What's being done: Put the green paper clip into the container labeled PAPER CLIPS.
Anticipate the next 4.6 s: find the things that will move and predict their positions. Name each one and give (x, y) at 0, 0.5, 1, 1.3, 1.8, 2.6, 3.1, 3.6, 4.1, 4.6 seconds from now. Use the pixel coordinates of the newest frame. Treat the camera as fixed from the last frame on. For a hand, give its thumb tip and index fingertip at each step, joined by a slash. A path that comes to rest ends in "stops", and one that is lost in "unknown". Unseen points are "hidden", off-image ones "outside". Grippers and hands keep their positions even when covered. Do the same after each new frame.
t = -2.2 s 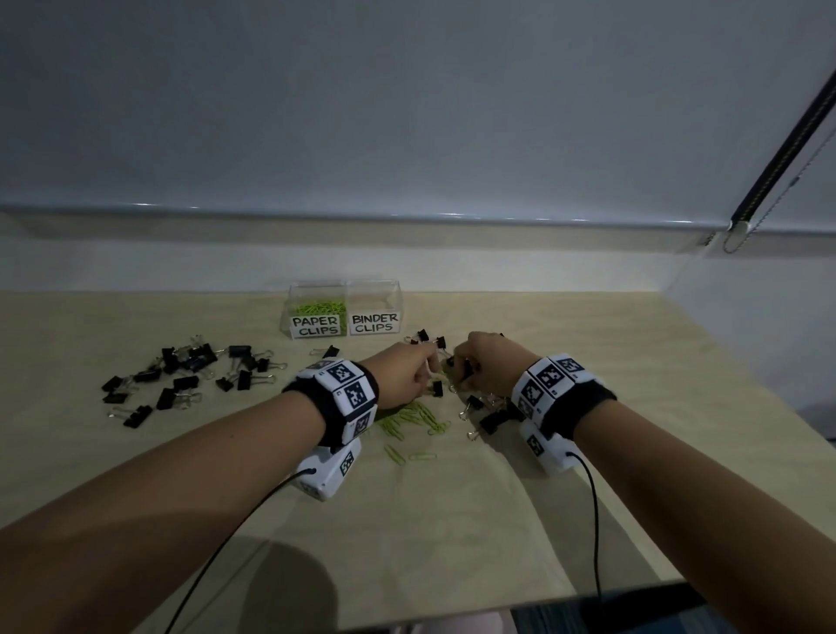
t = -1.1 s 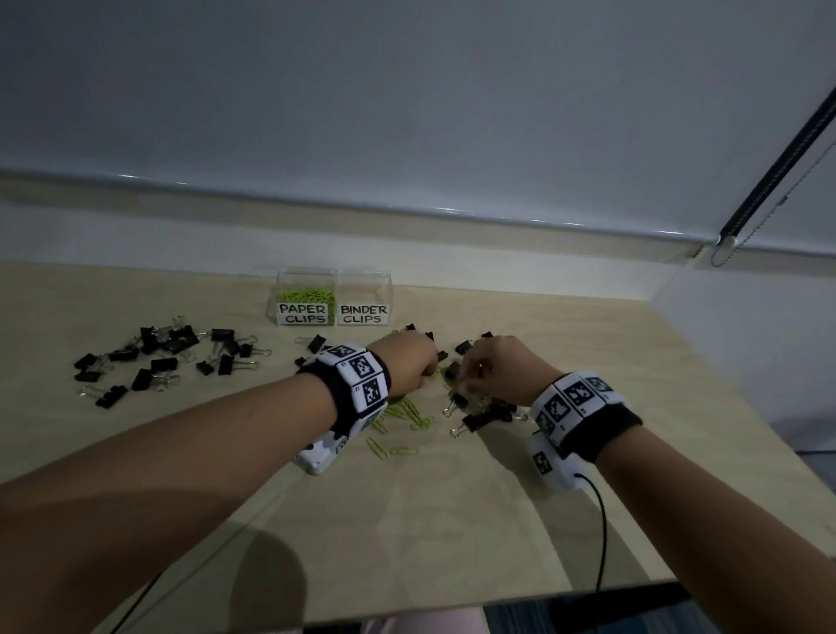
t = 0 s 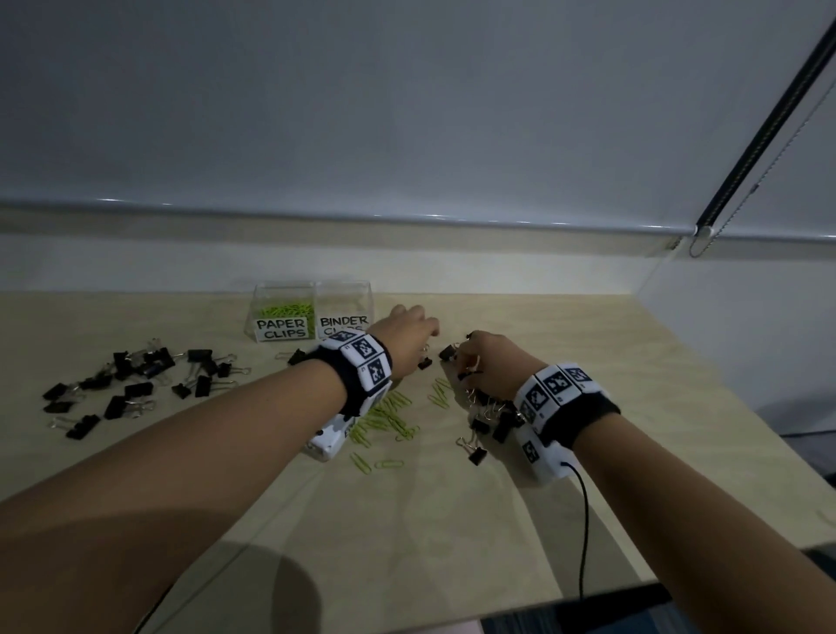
bunch of green paper clips: (392, 418) (392, 418) (392, 418) (392, 418) (392, 418) (356, 408) (297, 287) (292, 310) hidden hidden
bunch of green paper clips: (368, 422) (368, 422) (368, 422) (368, 422) (368, 422) (335, 419) (291, 313) hidden hidden hidden
left hand: (420, 350)/(437, 331) (430, 347)/(435, 344) (405, 344)/(409, 343) (336, 396)/(335, 398) (311, 466)/(309, 398) (310, 419)/(310, 417) (268, 323)/(273, 326) (281, 298)/(285, 296) (294, 394)/(311, 392) (306, 474)/(304, 418)
right hand: (465, 378)/(463, 374) (491, 367)/(482, 363) (463, 375)/(447, 379) (429, 405)/(412, 409) (388, 471)/(393, 390) (368, 414)/(370, 402) (304, 300)/(307, 293) (322, 327)/(315, 322) (374, 415)/(359, 420) (400, 457)/(404, 411)

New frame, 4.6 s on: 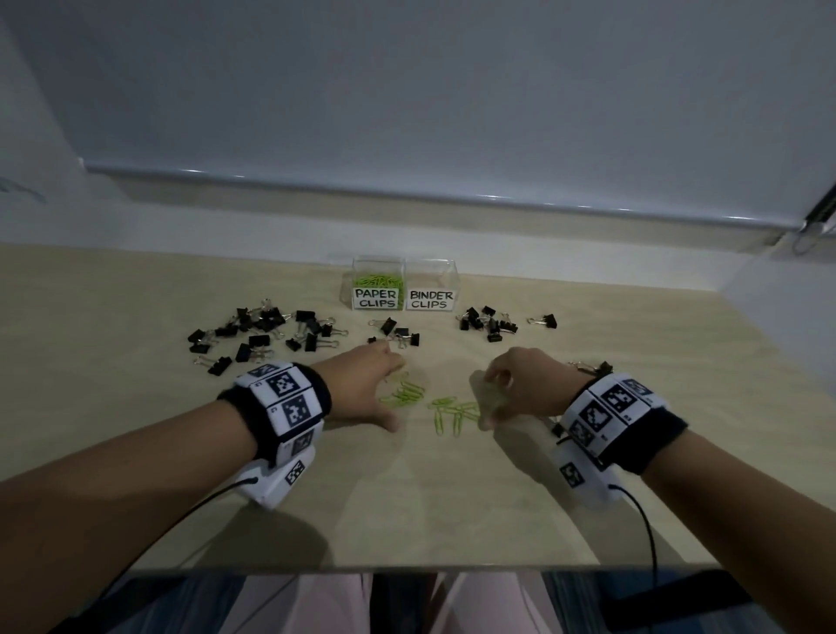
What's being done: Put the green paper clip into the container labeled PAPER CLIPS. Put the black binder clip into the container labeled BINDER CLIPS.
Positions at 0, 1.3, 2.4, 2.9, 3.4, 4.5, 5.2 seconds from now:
bunch of green paper clips: (406, 393) (398, 328) hidden hidden hidden hidden hidden
bunch of green paper clips: (462, 412) (446, 331) hidden hidden hidden hidden hidden
left hand: (405, 425)/(399, 377) (394, 320)/(397, 328) (424, 419)/(412, 388) (415, 396)/(409, 403) (425, 419)/(424, 415) (373, 257)/(371, 262) (379, 336)/(395, 333)
right hand: (487, 421)/(488, 381) (442, 326)/(441, 325) (471, 436)/(466, 397) (483, 413)/(477, 415) (472, 400)/(459, 394) (416, 270)/(416, 270) (406, 349)/(398, 353)

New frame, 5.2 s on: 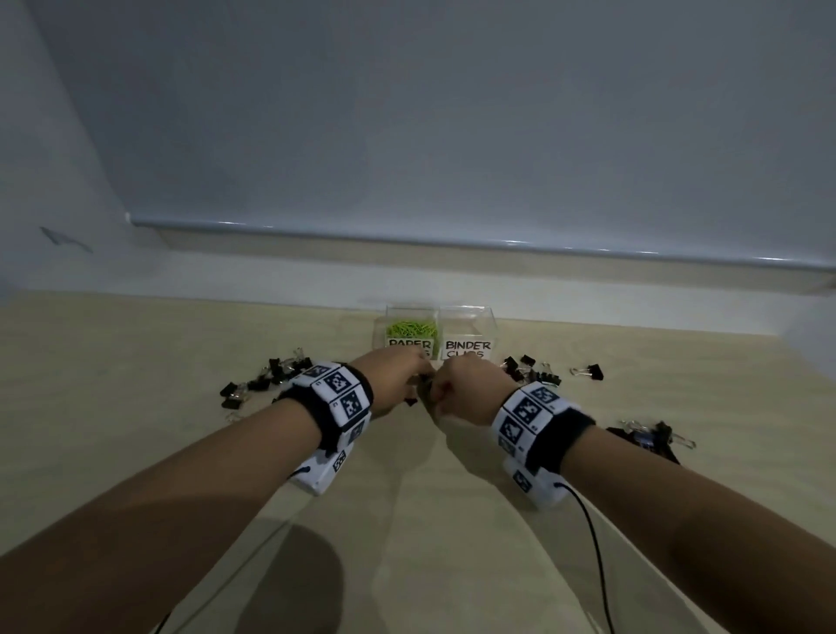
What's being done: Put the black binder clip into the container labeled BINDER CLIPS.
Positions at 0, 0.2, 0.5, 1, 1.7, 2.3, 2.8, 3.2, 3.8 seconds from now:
bunch of black binder clips: hidden hidden hidden hidden hidden (612, 453) (528, 446) stops
left hand: (415, 390)/(430, 386) (382, 384)/(401, 367) (296, 391)/(269, 353) (355, 404)/(339, 375) (396, 426)/(380, 388) (371, 489)/(363, 423) (475, 437)/(470, 403) (479, 431)/(481, 407) (466, 429)/(459, 409)
right hand: (443, 407)/(434, 410) (445, 404)/(444, 409) (452, 386)/(445, 392) (435, 322)/(425, 318) (506, 397)/(494, 377) (613, 492)/(615, 438) (524, 400)/(496, 384) (507, 399)/(493, 396) (527, 403)/(527, 409)

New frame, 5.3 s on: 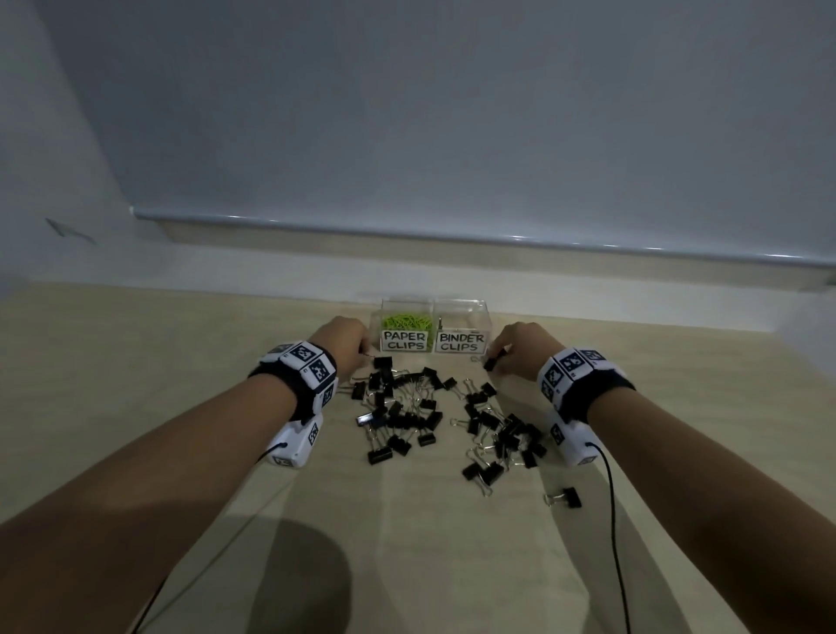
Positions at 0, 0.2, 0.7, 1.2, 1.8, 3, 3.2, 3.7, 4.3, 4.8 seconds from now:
black binder clip: hidden hidden hidden (483, 393) (483, 393) (475, 351) (472, 294) hidden hidden hidden
black binder clip: hidden hidden hidden hidden hidden (414, 377) (430, 333) (472, 323) hidden hidden
bunch of black binder clips: (515, 437) (515, 437) (515, 437) (515, 437) (515, 437) (515, 437) (515, 437) (515, 437) (500, 425) (500, 409)
black binder clip: hidden hidden hidden hidden hidden hidden hidden hidden (442, 410) (451, 393)
left hand: (366, 359)/(364, 357) (355, 357)/(365, 357) (366, 370)/(398, 359) (391, 364)/(396, 354) (457, 315)/(451, 298) (415, 395)/(411, 379) (433, 348)/(426, 337) (468, 317)/(464, 308) (451, 437)/(449, 414) (437, 406)/(448, 403)
right hand: (496, 368)/(490, 360) (504, 367)/(504, 371) (498, 371)/(484, 375) (490, 360)/(490, 350) (499, 328)/(490, 322) (468, 370)/(468, 355) (461, 311)/(466, 294) (522, 419)/(502, 388) (508, 448)/(487, 413) (503, 433)/(491, 409)

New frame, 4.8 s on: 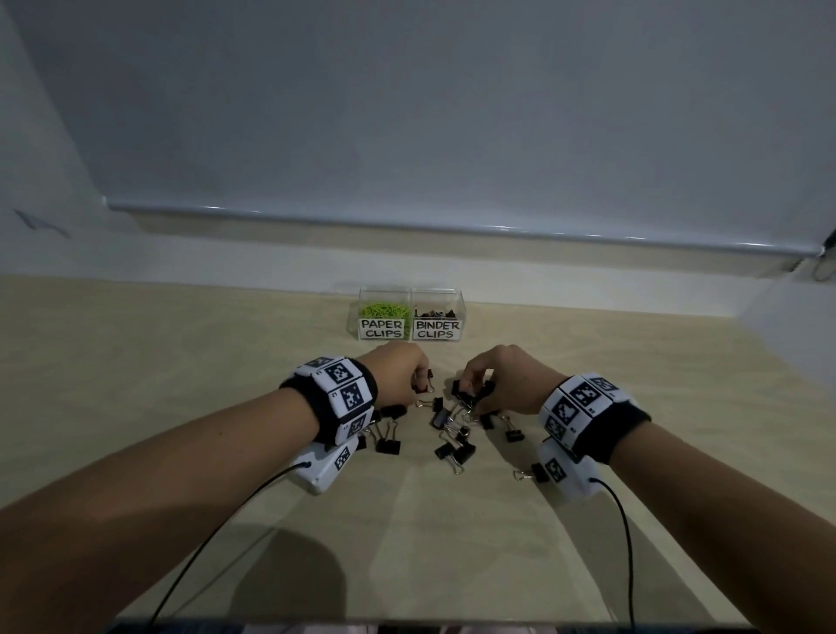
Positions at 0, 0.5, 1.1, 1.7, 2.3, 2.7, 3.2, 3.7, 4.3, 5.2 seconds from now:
bunch of black binder clips: (472, 391) (466, 297) (436, 310) hidden hidden hidden hidden hidden hidden hidden
black binder clip: (426, 378) (412, 319) hidden hidden hidden hidden hidden hidden hidden hidden
black binder clip: hidden hidden hidden (439, 375) (434, 396) (447, 329) hidden hidden hidden hidden
black binder clip: hidden hidden hidden hidden hidden (409, 388) (409, 388) (409, 388) (395, 405) (427, 308)
left hand: (412, 390)/(423, 388) (414, 294)/(426, 291) (408, 361)/(421, 346) (393, 369)/(395, 363) (401, 375)/(404, 368) (399, 378)/(397, 375) (427, 296)/(427, 290) (403, 391)/(410, 377) (366, 410)/(379, 409) (367, 427)/(365, 410)
right hand: (475, 414)/(464, 392) (467, 315)/(458, 296) (462, 340)/(450, 336) (447, 373)/(444, 375) (435, 407)/(434, 395) (447, 340)/(445, 332) (452, 334)/(435, 338) (436, 391)/(436, 386) (410, 408)/(411, 400) (437, 320)/(437, 312)

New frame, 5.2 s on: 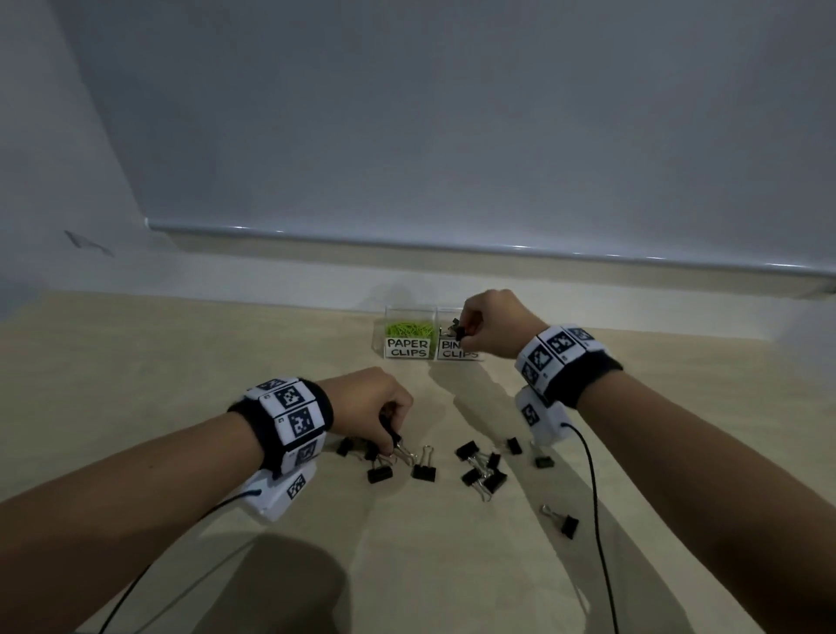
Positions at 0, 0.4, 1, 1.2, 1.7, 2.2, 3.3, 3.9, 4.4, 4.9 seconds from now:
black binder clip: (568, 526) (568, 526) (568, 526) (568, 526) (568, 526) (568, 526) (580, 532) (554, 507) (481, 312) hidden
black binder clip: (391, 426) (436, 330) hidden hidden hidden hidden hidden hidden hidden hidden
black binder clip: (543, 461) (543, 461) (543, 461) (543, 461) (530, 447) hidden hidden hidden hidden hidden
bunch of black binder clips: (474, 461) (474, 461) (474, 461) (476, 462) (474, 467) (449, 418) hidden hidden hidden hidden
black binder clip: (494, 481) (494, 481) (494, 481) (494, 481) (494, 481) (494, 481) (499, 466) (468, 317) hidden hidden
left hand: (394, 449)/(393, 431) (437, 338)/(434, 326) (476, 400)/(486, 388) (463, 460)/(485, 447) (474, 479)/(479, 472) (457, 435)/(455, 425) (502, 485)/(512, 473) (473, 325)/(476, 317) (379, 377)/(387, 375) (359, 416)/(359, 402)
right hand: (464, 341)/(465, 333) (494, 337)/(482, 336) (523, 444)/(510, 437) (535, 448)/(524, 433) (531, 457)/(525, 451) (479, 317)/(472, 303) (567, 501)/(560, 500) (543, 523)/(539, 520) (479, 325)/(472, 318) (390, 408)/(386, 408)

